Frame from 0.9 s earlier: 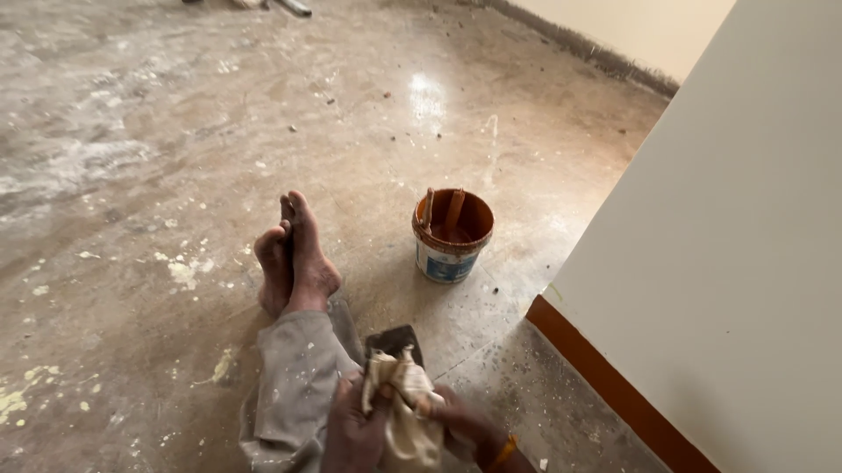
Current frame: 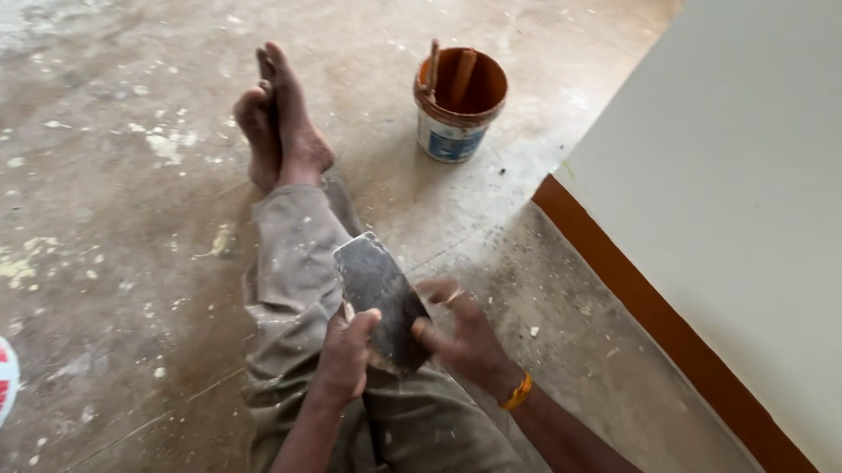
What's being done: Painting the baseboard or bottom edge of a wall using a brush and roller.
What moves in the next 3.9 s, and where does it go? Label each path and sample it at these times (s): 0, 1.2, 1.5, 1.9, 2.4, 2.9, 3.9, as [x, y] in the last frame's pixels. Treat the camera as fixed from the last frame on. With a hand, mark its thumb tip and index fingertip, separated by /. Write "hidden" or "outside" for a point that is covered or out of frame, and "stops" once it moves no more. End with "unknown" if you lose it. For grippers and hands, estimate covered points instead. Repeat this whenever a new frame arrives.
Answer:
dark metal scraper blade: [382, 302] [551, 281] [530, 289] [478, 307] [424, 265] [500, 244] hidden
off-white cloth rag: hidden [558, 270] [539, 283] [493, 305] [441, 260] [513, 246] [516, 272]
left hand: [374, 311]/[381, 292] [406, 307]/[410, 302] stops
right hand: [414, 333]/[419, 285] [569, 303]/[576, 302] [556, 314]/[561, 309] [513, 331]/[504, 307] [456, 282]/[450, 259] [520, 270]/[524, 256] [526, 300]/[530, 279]

